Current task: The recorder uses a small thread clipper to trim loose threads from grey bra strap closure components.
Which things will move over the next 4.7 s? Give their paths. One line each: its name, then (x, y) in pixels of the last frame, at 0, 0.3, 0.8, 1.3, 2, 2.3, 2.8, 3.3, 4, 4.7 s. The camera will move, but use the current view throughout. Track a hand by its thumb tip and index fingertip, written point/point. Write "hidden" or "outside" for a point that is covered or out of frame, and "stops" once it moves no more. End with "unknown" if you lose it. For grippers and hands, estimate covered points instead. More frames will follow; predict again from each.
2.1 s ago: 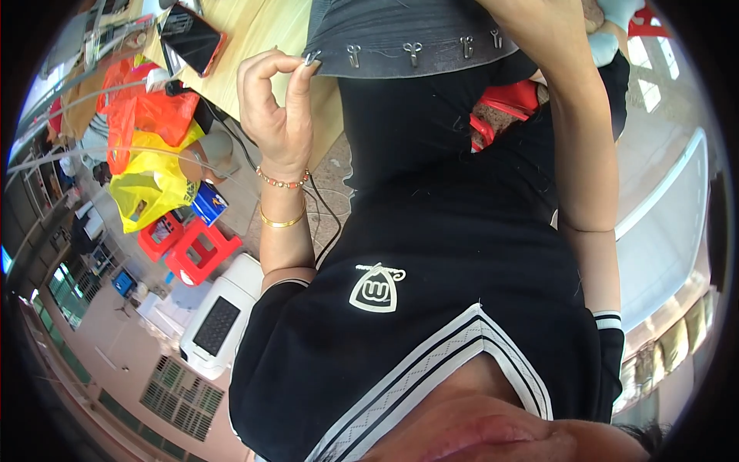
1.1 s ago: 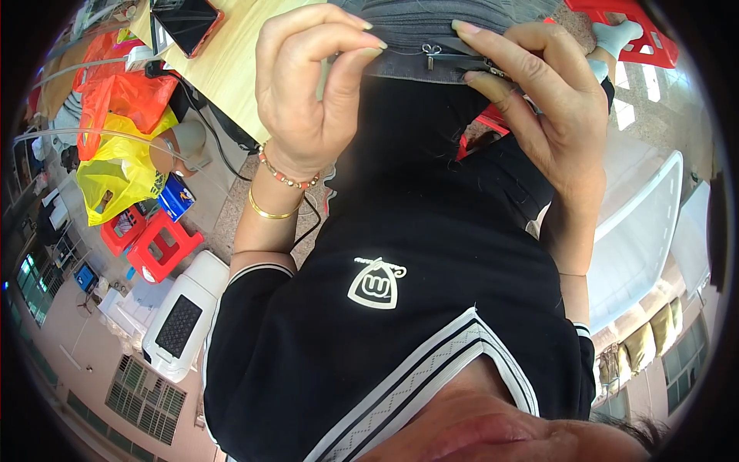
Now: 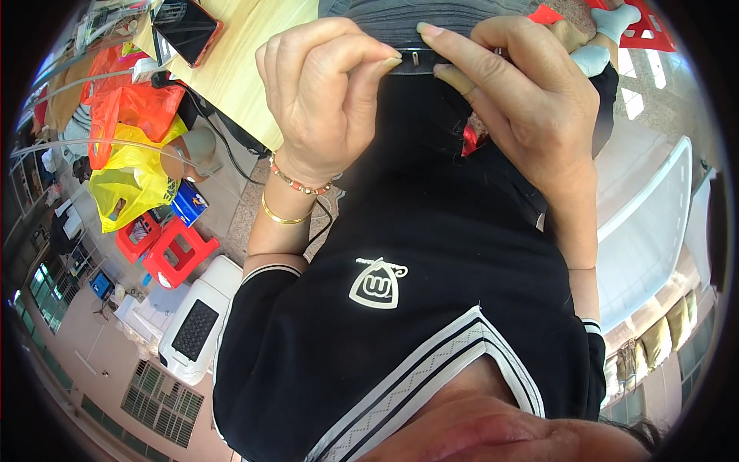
grey pleated garment with hook closures: (404, 21) (412, 17) (451, 8) (440, 2) outside outside outside outside outside (417, 19)
small thread clipper: (456, 58) (515, 43) (526, 60) (503, 59) (535, 54) (553, 65) (545, 70) (525, 67) (549, 61) (531, 62)
left hand: (392, 58)/(385, 49) (416, 121)/(407, 108) (421, 59)/(431, 26) (428, 42)/(429, 31) (454, 85)/(450, 66) (457, 55)/(461, 25) (459, 32)/(470, 26) (477, 52)/(485, 45) (413, 66)/(418, 43) (308, 48)/(315, 27)
right hand: (454, 76)/(425, 28) (497, 62)/(503, 4) (509, 77)/(519, 25) (490, 74)/(495, 23) (516, 62)/(529, 22) (530, 70)/(544, 32) (526, 79)/(540, 40) (513, 77)/(521, 36) (527, 61)/(536, 28) (508, 77)/(518, 30)

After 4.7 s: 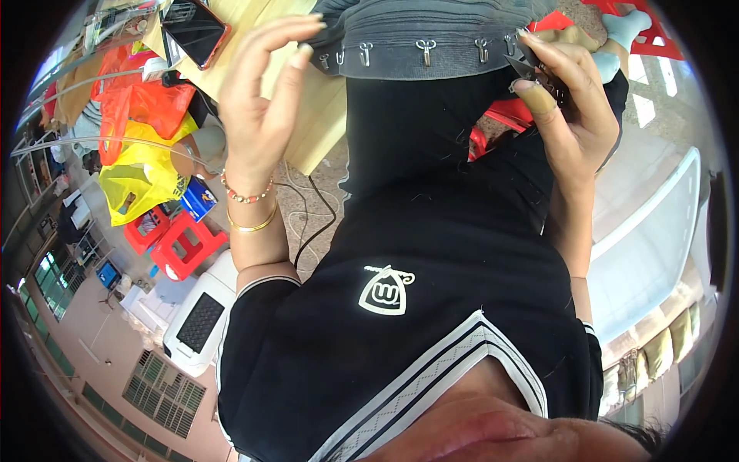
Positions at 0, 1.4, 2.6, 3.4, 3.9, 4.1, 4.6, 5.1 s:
grey pleated garment with hook closures: (421, 25) (413, 16) outside outside outside outside outside outside
small thread clipper: (537, 72) (476, 51) (526, 60) (507, 53) (560, 63) (550, 65) (539, 66) (537, 60)
left hand: (312, 55)/(319, 33) (383, 38)/(380, 30) (427, 38)/(436, 26) (459, 41)/(463, 29) (469, 39)/(471, 14) (471, 32)/(484, 24) (490, 28)/(497, 20) (498, 24)/(493, 19)
right hand: (512, 86)/(524, 38) (471, 78)/(454, 14) (509, 78)/(517, 25) (502, 71)/(510, 23) (539, 67)/(551, 27) (531, 75)/(543, 32) (528, 76)/(538, 35) (534, 69)/(537, 34)

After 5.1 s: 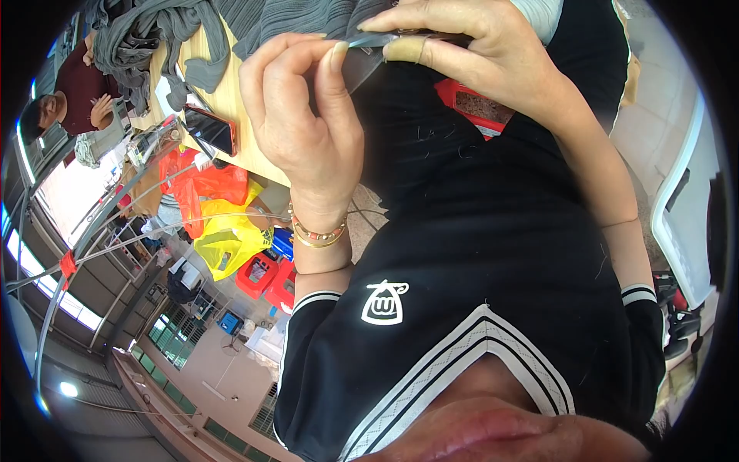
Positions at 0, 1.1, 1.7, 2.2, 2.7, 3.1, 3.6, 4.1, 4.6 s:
grey pleated garment with hook closures: (306, 17) (310, 54) (314, 68) (334, 76) (322, 77) (318, 88) (308, 97) (328, 81) (327, 78)
small thread clipper: (393, 40) (432, 19) (415, 31) (435, 113) (393, 78) (370, 89) (344, 107) (405, 58) (408, 78)
left hand: (336, 45)/(327, 47) (291, 134)/(277, 125) (286, 135)/(273, 128) (286, 133)/(273, 117) (329, 116)/(303, 99) (319, 119)/(307, 111) (312, 123)/(299, 115) (345, 115)/(334, 105) (346, 110)/(335, 109)
right hand: (397, 50)/(371, 19) (411, 46)/(404, 20) (392, 49)/(366, 29) (432, 105)/(394, 101) (401, 109)/(365, 68) (392, 103)/(333, 80) (372, 121)/(323, 92) (404, 86)/(369, 35) (417, 103)/(377, 58)

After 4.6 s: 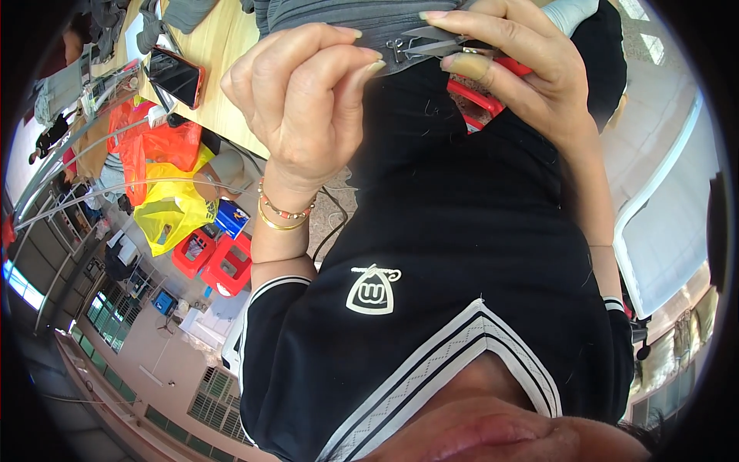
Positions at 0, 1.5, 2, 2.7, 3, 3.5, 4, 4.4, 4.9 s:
grey pleated garment with hook closures: (364, 17) outside outside (415, 1) (416, 1) outside outside outside (357, 31)
small thread clipper: (456, 44) (515, 34) (510, 38) (506, 38) (503, 36) (484, 32) (478, 31) (489, 20) (481, 14)
left hand: (369, 59)/(363, 52) (407, 51)/(402, 35) (443, 102)/(428, 83) (417, 31)/(419, 19) (411, 30)/(417, 21) (411, 18)/(409, 9) (420, 17)/(413, 4) (391, 19)/(383, 3) (268, 48)/(264, 51)
right hand: (453, 72)/(432, 13) (491, 47)/(490, 1) (487, 51)/(487, 10) (482, 53)/(483, 14) (478, 52)/(477, 12) (470, 46)/(464, 2) (465, 44)/(455, 0) (480, 34)/outside (457, 34)/outside

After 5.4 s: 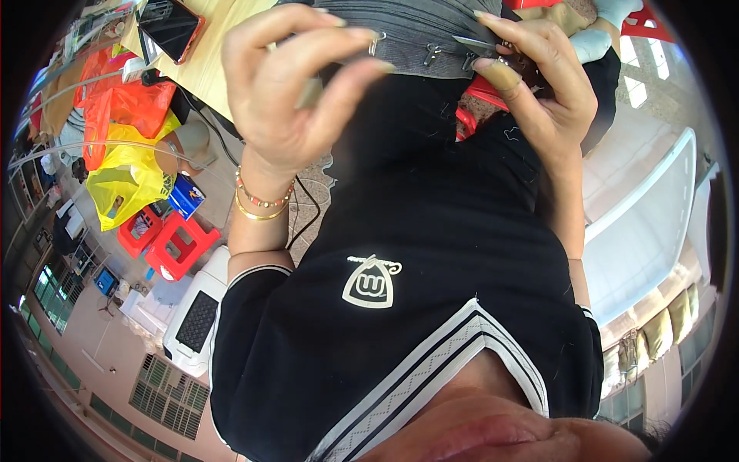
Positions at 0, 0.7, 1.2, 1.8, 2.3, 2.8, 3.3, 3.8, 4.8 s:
grey pleated garment with hook closures: (416, 25) (412, 31) (404, 25) (408, 23) (408, 17) (408, 17) (451, 10) outside outside
small thread clipper: (502, 49) (503, 62) (477, 59) (467, 55) (528, 61) (518, 68) (529, 73) (510, 78) (525, 71)
left hand: (361, 57)/(342, 27) (401, 93)/(394, 83) (395, 84)/(392, 75) (403, 80)/(399, 67) (401, 104)/(397, 96) (415, 76)/(426, 53) (439, 42)/(454, 34) (454, 71)/(462, 63) (480, 116)/(486, 103)
right hand: (476, 68)/(482, 19) (480, 79)/(486, 35) (464, 75)/(468, 34) (460, 74)/(460, 32) (504, 69)/(515, 33) (494, 78)/(512, 35) (502, 81)/(521, 39) (497, 91)/(516, 50) (513, 74)/(528, 48)

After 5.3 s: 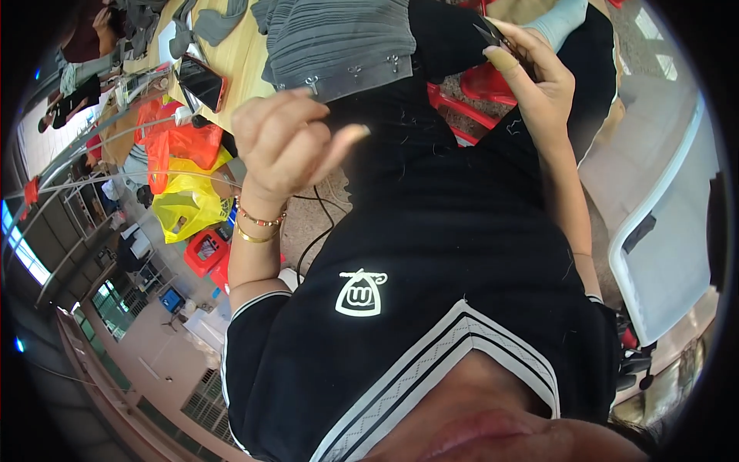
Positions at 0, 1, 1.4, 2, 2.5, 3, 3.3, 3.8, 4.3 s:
grey pleated garment with hook closures: (337, 40) outside outside outside outside outside outside outside outside
small thread clipper: (506, 45) outside hidden hidden hidden hidden hidden hidden hidden
left hand: (359, 131)/(326, 133) outside outside outside/(310, 2) (273, 47)/(278, 31) (282, 45)/(286, 35) (248, 77)/(271, 57) (257, 69)/(258, 55) (250, 57)/(261, 39)
right hand: (492, 56)/(492, 24) outside outside unknown

